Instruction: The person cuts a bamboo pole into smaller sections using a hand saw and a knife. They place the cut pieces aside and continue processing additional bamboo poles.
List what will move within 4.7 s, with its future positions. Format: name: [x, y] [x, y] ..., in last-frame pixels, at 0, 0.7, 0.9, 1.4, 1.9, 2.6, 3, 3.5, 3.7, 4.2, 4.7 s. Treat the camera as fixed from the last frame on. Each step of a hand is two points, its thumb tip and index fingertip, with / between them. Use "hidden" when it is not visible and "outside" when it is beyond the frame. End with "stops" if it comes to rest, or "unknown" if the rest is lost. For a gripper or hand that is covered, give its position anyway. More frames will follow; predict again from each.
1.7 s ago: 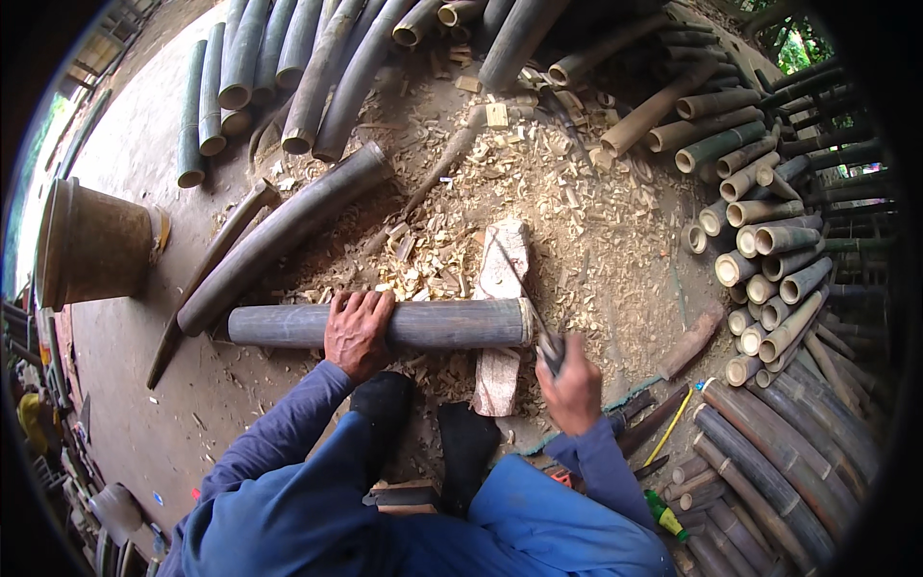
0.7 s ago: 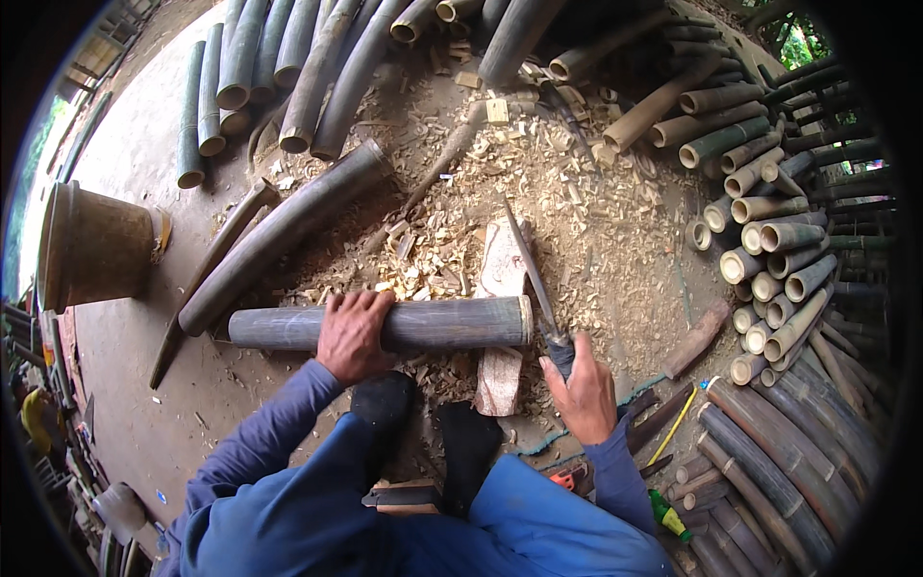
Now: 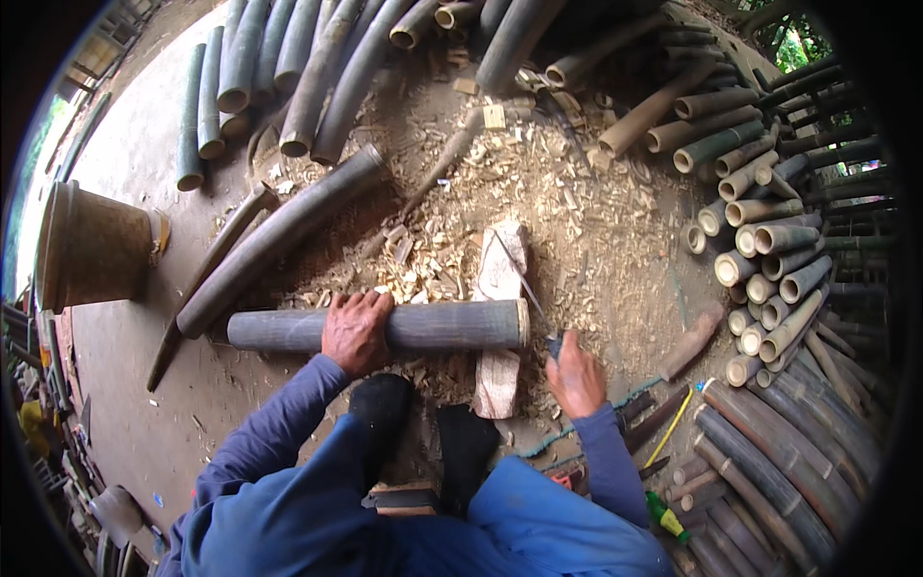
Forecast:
smooth gray bamboo section: [378, 327] [378, 331] [376, 333] [375, 331] [375, 332] [376, 335] [373, 335] [430, 301] [564, 314] [677, 278] [667, 279]
rough gray bamboo section: [278, 237] [278, 237] [278, 237] [278, 237] [278, 237] [278, 237] [278, 237] [278, 237] [278, 237] [285, 239] [291, 253]
large knife with dark handle: [532, 299] [543, 311] [525, 292] [535, 283] [539, 306] [533, 288] [528, 307] [569, 322] [574, 339] stops
left hand: [402, 347]/[388, 306] [387, 334]/[386, 302] [387, 332]/[386, 301] [384, 334]/[383, 303] [407, 354]/[384, 308] [410, 351]/[388, 312] [406, 353]/[388, 308] [411, 352]/[392, 297] [505, 395]/[516, 303] [281, 276]/[260, 221] [292, 286]/[276, 240]
right hand: [552, 357]/[567, 341] [537, 355]/[559, 334] [542, 351]/[561, 331] [540, 352]/[563, 334] [540, 352]/[562, 333] [547, 356]/[562, 341] [540, 359]/[559, 342] [545, 376]/[584, 354] [522, 376]/[536, 338] [653, 299]/[690, 295] [488, 388]/[517, 372]

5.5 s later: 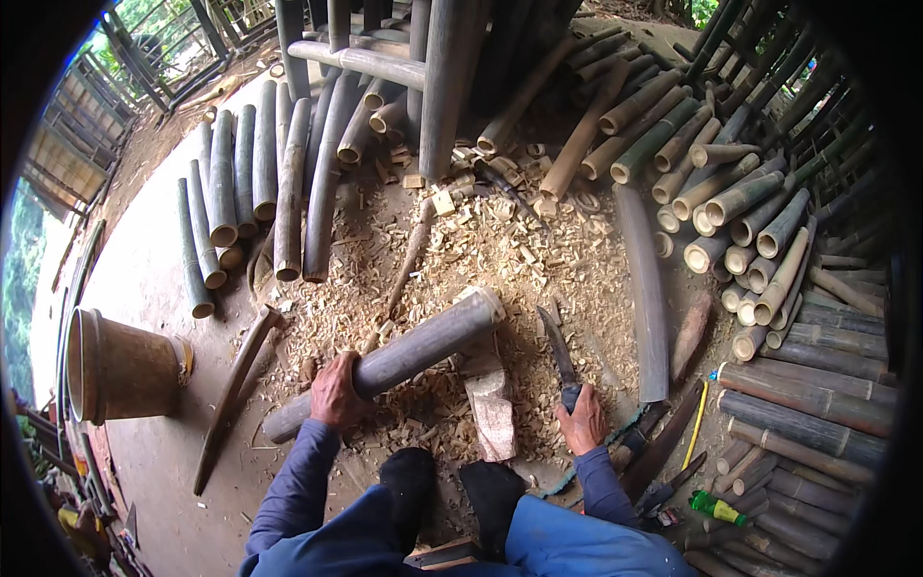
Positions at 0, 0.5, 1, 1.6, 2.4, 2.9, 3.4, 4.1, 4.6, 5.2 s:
rough gray bamboo section: [384, 366] [426, 417] [435, 413] [428, 412] [367, 385] [369, 392] [374, 391] stops
large knife with dark handle: [564, 364] [575, 373] [609, 335] [543, 341] [575, 385] [497, 348] [501, 345] [504, 346] [489, 346] [506, 350]
left hand: [374, 404]/[358, 359] [425, 444]/[400, 411] [420, 429]/[409, 414] [436, 433]/[407, 411] [383, 409]/[378, 363] [408, 409]/[401, 368] [412, 408]/[400, 373] [412, 406]/[401, 370] stops
right hand: [561, 405]/[582, 393] [565, 401]/[566, 394] [587, 358]/[594, 361] [549, 384]/[567, 373] [574, 426]/[576, 424] [524, 403]/[540, 377] [518, 399]/[532, 373] [529, 394]/[542, 377] [517, 402]/[531, 374] [533, 390]/[542, 371]

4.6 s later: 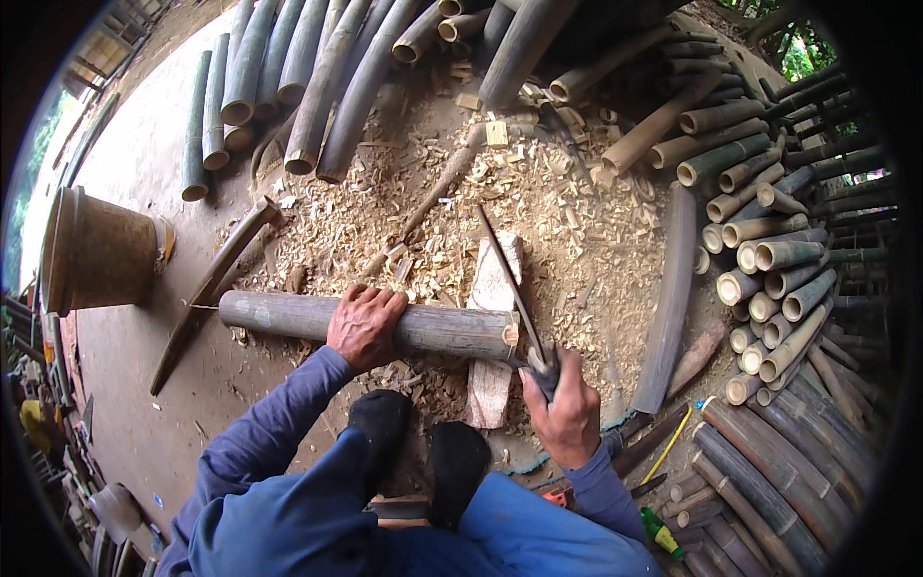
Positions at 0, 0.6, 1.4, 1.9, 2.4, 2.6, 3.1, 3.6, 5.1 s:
large knife with dark handle: [522, 310] [529, 315] [530, 316] [534, 303] [531, 335] [530, 314] [525, 309] [530, 329] [534, 325]
left hand: [401, 342]/[402, 300] [406, 339]/[408, 297] [395, 331]/[404, 296] [397, 352]/[403, 297] [390, 353]/[391, 309] [392, 352]/[391, 313] [390, 346]/[392, 308] [395, 351]/[390, 302] [386, 351]/[384, 307]

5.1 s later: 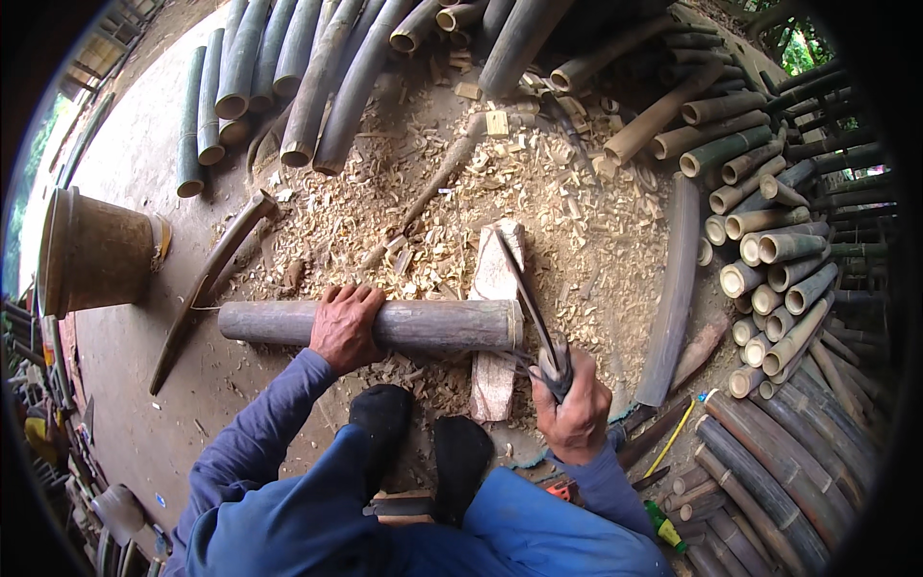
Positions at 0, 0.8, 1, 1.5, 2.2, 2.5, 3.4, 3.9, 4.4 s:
large knife with dark handle: [537, 317] [545, 329] [533, 304] [526, 307] [525, 292] [534, 306] [524, 300] [537, 322] [527, 309]

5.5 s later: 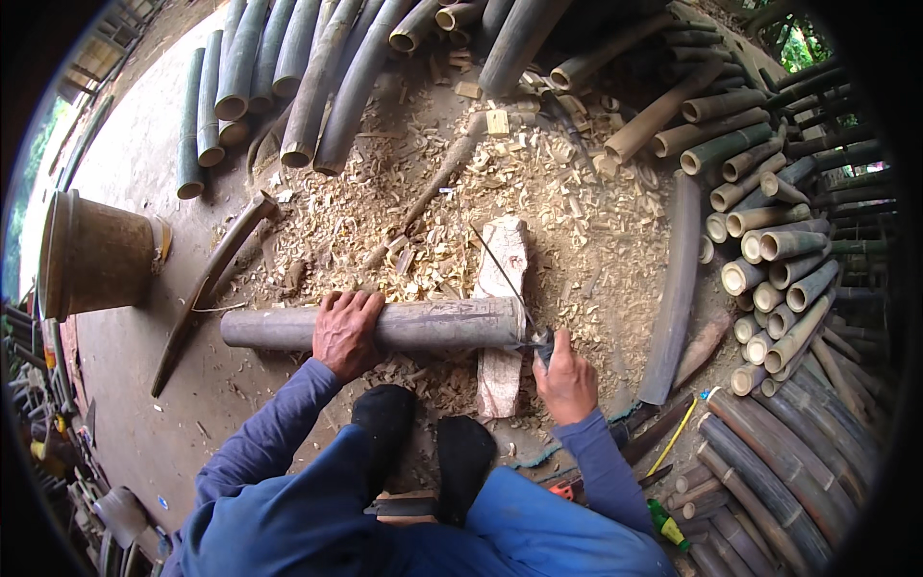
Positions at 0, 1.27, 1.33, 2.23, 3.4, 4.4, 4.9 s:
large knife with dark handle: [518, 299] [520, 292] [523, 285] [540, 304] [529, 294] [517, 285] [539, 313]

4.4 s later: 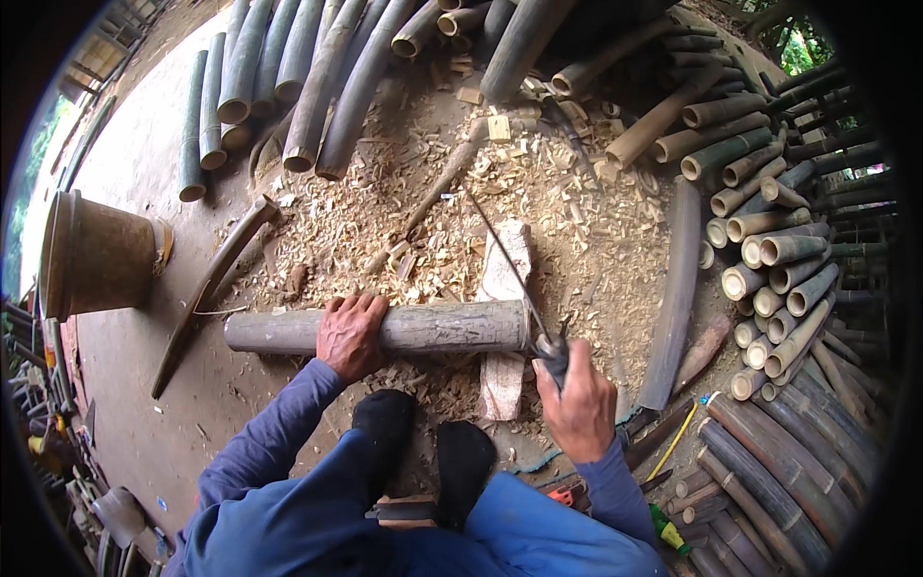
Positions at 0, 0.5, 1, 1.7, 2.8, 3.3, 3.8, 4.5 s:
rough gray bamboo section: [376, 330] [379, 329] [381, 328] [377, 329] [383, 328] [379, 326] [373, 325] [442, 243]
large knife with dark handle: [525, 293] [546, 321] [543, 320] [537, 289] [546, 323] [537, 309] [606, 329] [610, 333]
pale wooden chopping block: [503, 320] [503, 320] [503, 320] [503, 320] [503, 320] [503, 320] [503, 320] [518, 288]
left hand: [390, 345]/[385, 309] [393, 344]/[387, 300] [391, 339]/[388, 299] [393, 353]/[384, 300] [391, 334]/[386, 293] [386, 338]/[384, 295] [351, 348]/[344, 305] [451, 238]/[459, 233]
right hand: [544, 366]/[563, 343] [541, 361]/[564, 345] [555, 364]/[572, 349] [548, 364]/[570, 346] [554, 361]/[572, 345] [545, 366]/[564, 352] [585, 384]/[618, 369] [525, 340]/[567, 294]

